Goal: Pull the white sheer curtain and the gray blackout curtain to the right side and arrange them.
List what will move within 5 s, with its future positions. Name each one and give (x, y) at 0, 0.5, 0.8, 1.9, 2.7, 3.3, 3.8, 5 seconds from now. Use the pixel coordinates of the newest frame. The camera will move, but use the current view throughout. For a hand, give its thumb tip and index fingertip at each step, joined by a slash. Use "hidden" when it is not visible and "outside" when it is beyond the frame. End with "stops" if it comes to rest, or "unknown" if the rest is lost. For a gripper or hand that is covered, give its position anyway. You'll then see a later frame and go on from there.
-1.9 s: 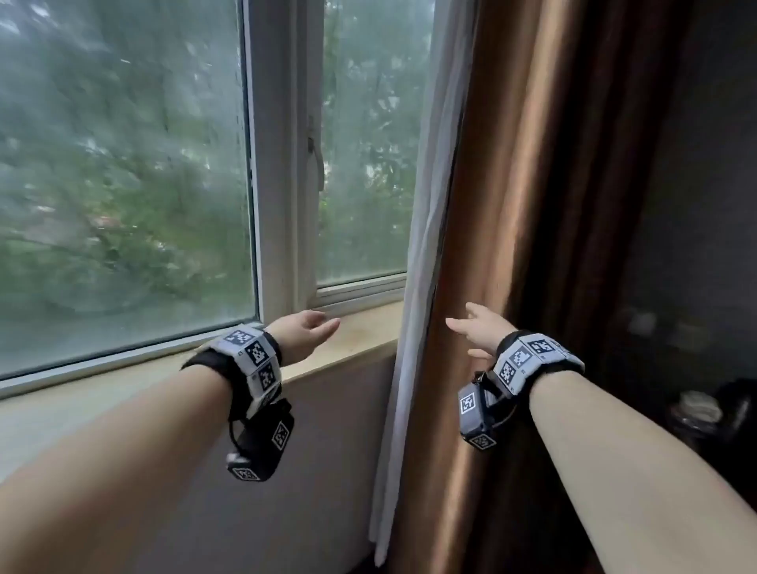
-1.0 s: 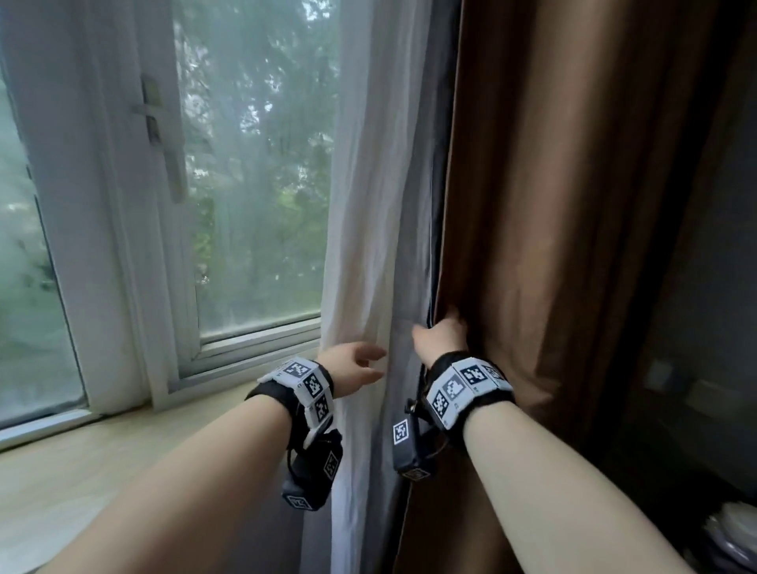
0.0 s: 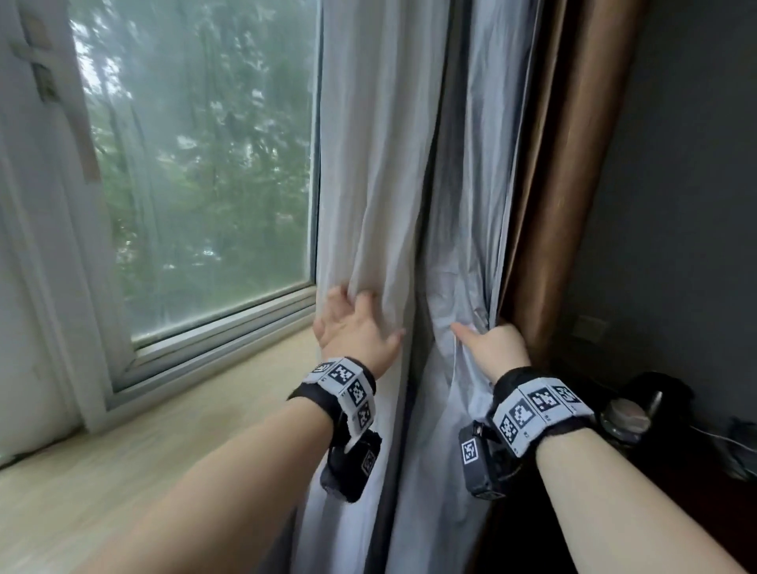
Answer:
white sheer curtain: (367, 260) (360, 259) (359, 257) (434, 272) (443, 267) (457, 283) (452, 296) (459, 291)
brown and gray blackout curtain: (497, 260) (488, 257) (487, 255) (561, 246) (561, 247) (598, 201) (582, 241) (586, 230)
left hand: (404, 324)/(373, 295) (366, 320)/(331, 287) (364, 307)/(355, 318) (409, 331)/(384, 298) (460, 369)/(487, 350) (428, 307)/(375, 278) (421, 298)/(424, 306) (421, 307)/(384, 291)
right hand: (453, 321)/(470, 341) (452, 309)/(466, 332) (440, 309)/(447, 330) (479, 304)/(499, 317) (496, 292)/(491, 315) (532, 322)/(527, 328) (513, 317)/(519, 317) (511, 328)/(512, 330)

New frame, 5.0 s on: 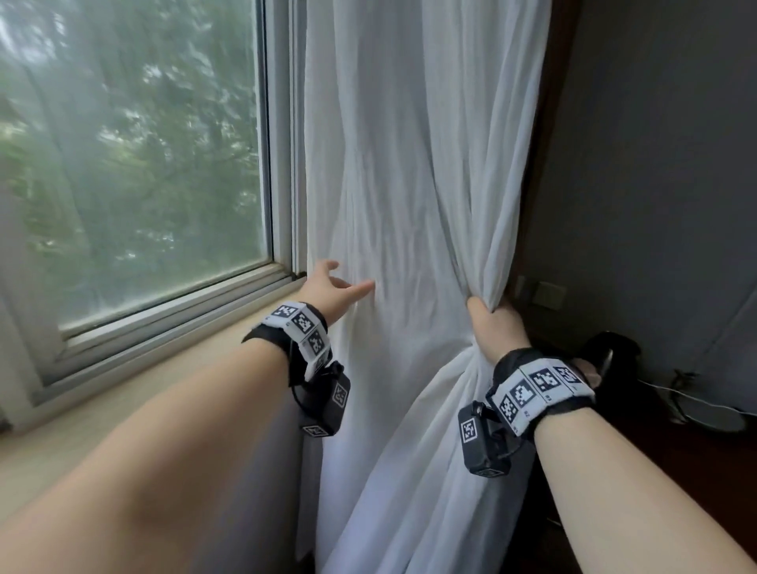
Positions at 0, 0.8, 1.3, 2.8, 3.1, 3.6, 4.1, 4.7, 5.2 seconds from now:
white sheer curtain: (414, 260) (415, 274) (406, 252) (388, 260) (399, 260) (424, 263) (395, 261) (379, 250) (410, 263)
brown and gray blackout curtain: (532, 189) (528, 210) (515, 216) (487, 228) (504, 229) (477, 471) (497, 229) (475, 233) (508, 217)
left hand: (373, 276)/(336, 263) (371, 265)/(359, 290) (430, 324)/(431, 336) (387, 387)/(431, 361) (364, 328)/(373, 312) (376, 268)/(366, 262) (324, 259)/(315, 279) (395, 299)/(407, 294) (364, 287)/(356, 275)
right hand: (463, 293)/(465, 296) (456, 292)/(458, 296) (450, 247)/(441, 290) (395, 300)/(417, 284) (445, 299)/(442, 304) (455, 289)/(451, 287) (449, 280)/(446, 285) (391, 264)/(402, 287) (458, 278)/(451, 282)

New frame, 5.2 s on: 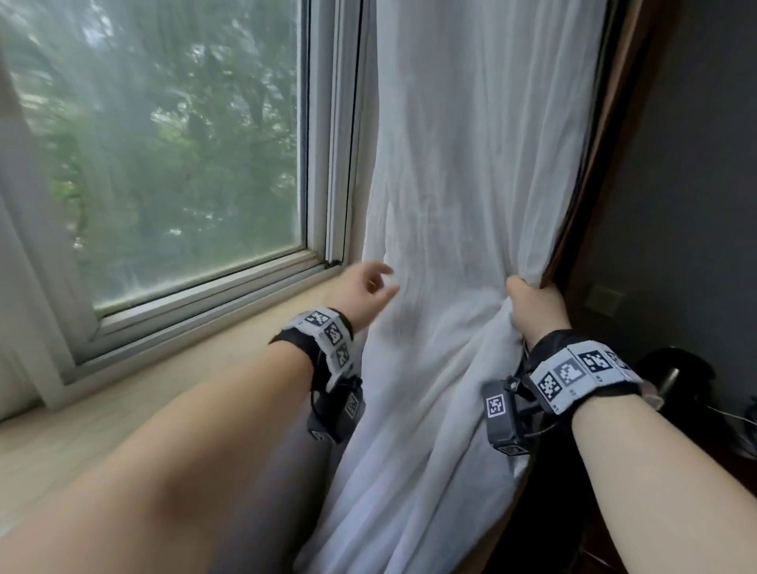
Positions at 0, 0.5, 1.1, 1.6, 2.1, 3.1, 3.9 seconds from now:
white sheer curtain: (455, 260) (476, 265) (462, 261) (464, 251) (488, 268) (448, 245) (482, 242)
brown and gray blackout curtain: (580, 213) (548, 485) (580, 214) (588, 227) (568, 480) (557, 226) (541, 427)
left hand: (401, 285)/(393, 270) (417, 259)/(411, 263) (412, 265)/(394, 287) (489, 344)/(510, 312) (418, 249)/(363, 222) (473, 341)/(485, 311) (409, 251)/(357, 233)
right hand: (510, 281)/(502, 286) (517, 294)/(516, 283) (518, 275)/(516, 278) (490, 281)/(503, 281) (551, 276)/(549, 283) (467, 256)/(487, 273) (524, 266)/(529, 268)

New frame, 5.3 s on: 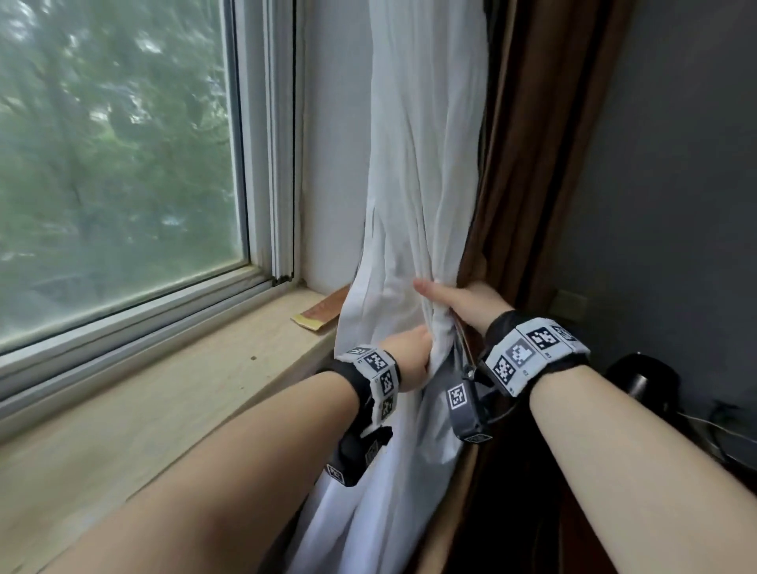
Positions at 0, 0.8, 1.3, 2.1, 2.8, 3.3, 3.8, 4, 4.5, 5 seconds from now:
white sheer curtain: (414, 249) (445, 240) (470, 226) (529, 234) (504, 225) (488, 215) (519, 229) (536, 228) (527, 226) (498, 216)
brown and gray blackout curtain: (515, 231) (525, 223) (394, 258) (442, 246) (428, 238) (415, 246) (433, 252) (445, 251) (441, 254) (427, 245)
left hand: (437, 359)/(446, 330) (400, 279)/(403, 280) (458, 352)/(475, 323) (410, 273)/(420, 260) (420, 267)/(416, 252) (468, 300)/(480, 288) (441, 281)/(420, 259) (443, 270)/(394, 235) (444, 276)/(442, 274) (457, 330)/(472, 272)
right hand: (406, 274)/(446, 266) (467, 272)/(463, 276) (427, 275)/(472, 270) (511, 281)/(519, 284) (502, 277)/(505, 285) (439, 249)/(461, 264) (493, 280)/(497, 282) (506, 285)/(507, 285) (497, 271)/(505, 281) (439, 258)/(476, 270)

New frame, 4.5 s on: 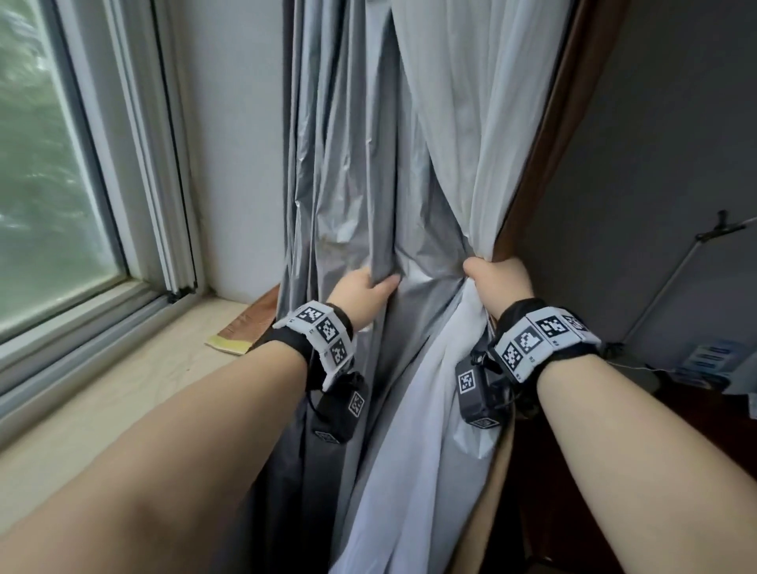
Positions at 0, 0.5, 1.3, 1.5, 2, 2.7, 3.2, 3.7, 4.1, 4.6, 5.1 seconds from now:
white sheer curtain: (485, 213) (452, 202) (518, 206) (521, 204) (478, 187) (480, 204) (471, 207) (442, 204) (448, 199) (501, 200) (466, 185)
brown and gray blackout curtain: (390, 249) (374, 239) (406, 251) (411, 254) (381, 242) (400, 251) (390, 263) (359, 258) (364, 259) (409, 259) (394, 245)
left hand: (395, 274)/(391, 269) (418, 334)/(425, 266) (394, 261)/(378, 264) (392, 253)/(374, 266) (430, 321)/(445, 254) (394, 276)/(390, 256) (364, 265)/(360, 255) (377, 339)/(414, 280) (389, 349)/(412, 319) (418, 238)/(406, 244) (406, 259)/(409, 232)
right hand: (457, 265)/(465, 274) (398, 259)/(426, 261) (473, 267)/(489, 269) (483, 265)/(490, 268) (456, 252)/(458, 254) (460, 264)/(461, 264) (452, 274)/(456, 280) (413, 254)/(417, 263) (430, 277)/(430, 277) (465, 288)/(464, 284) (451, 275)/(452, 269)

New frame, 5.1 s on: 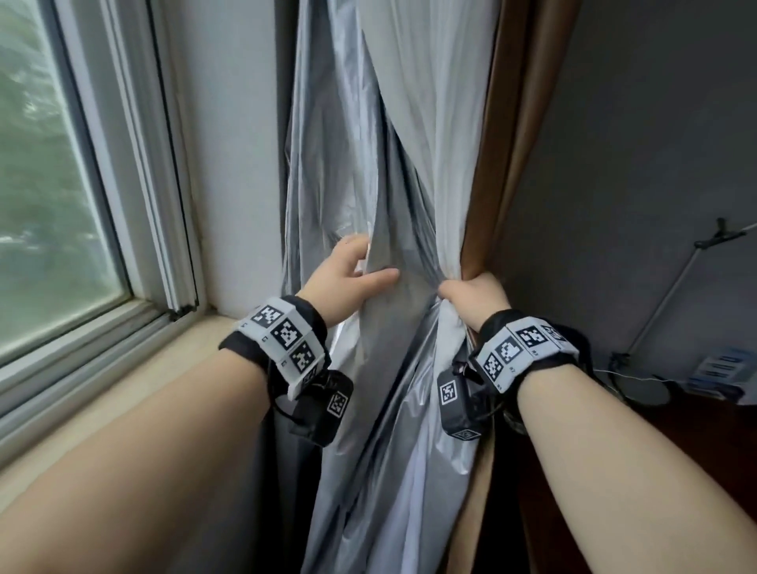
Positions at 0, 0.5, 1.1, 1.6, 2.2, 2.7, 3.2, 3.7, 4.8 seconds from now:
white sheer curtain: (453, 201) (439, 186) (479, 218) (473, 221) (469, 215) (471, 201) (478, 215) (475, 222) (441, 200)
brown and gray blackout curtain: (384, 260) (362, 250) (374, 282) (377, 286) (380, 281) (375, 264) (383, 275) (385, 283) (375, 263)
left hand: (394, 275)/(397, 248) (420, 389)/(440, 327) (331, 264)/(281, 238) (319, 259)/(289, 224) (378, 289)/(380, 271) (421, 343)/(431, 267) (391, 320)/(402, 288) (367, 280)/(317, 263) (407, 363)/(438, 311)
right hand: (442, 288)/(443, 283) (397, 282)/(417, 292) (455, 296)/(461, 298) (445, 289)/(453, 292) (440, 293)/(442, 294) (428, 260)/(440, 282) (458, 288)/(460, 290) (452, 294)/(454, 293) (399, 270)/(439, 265)

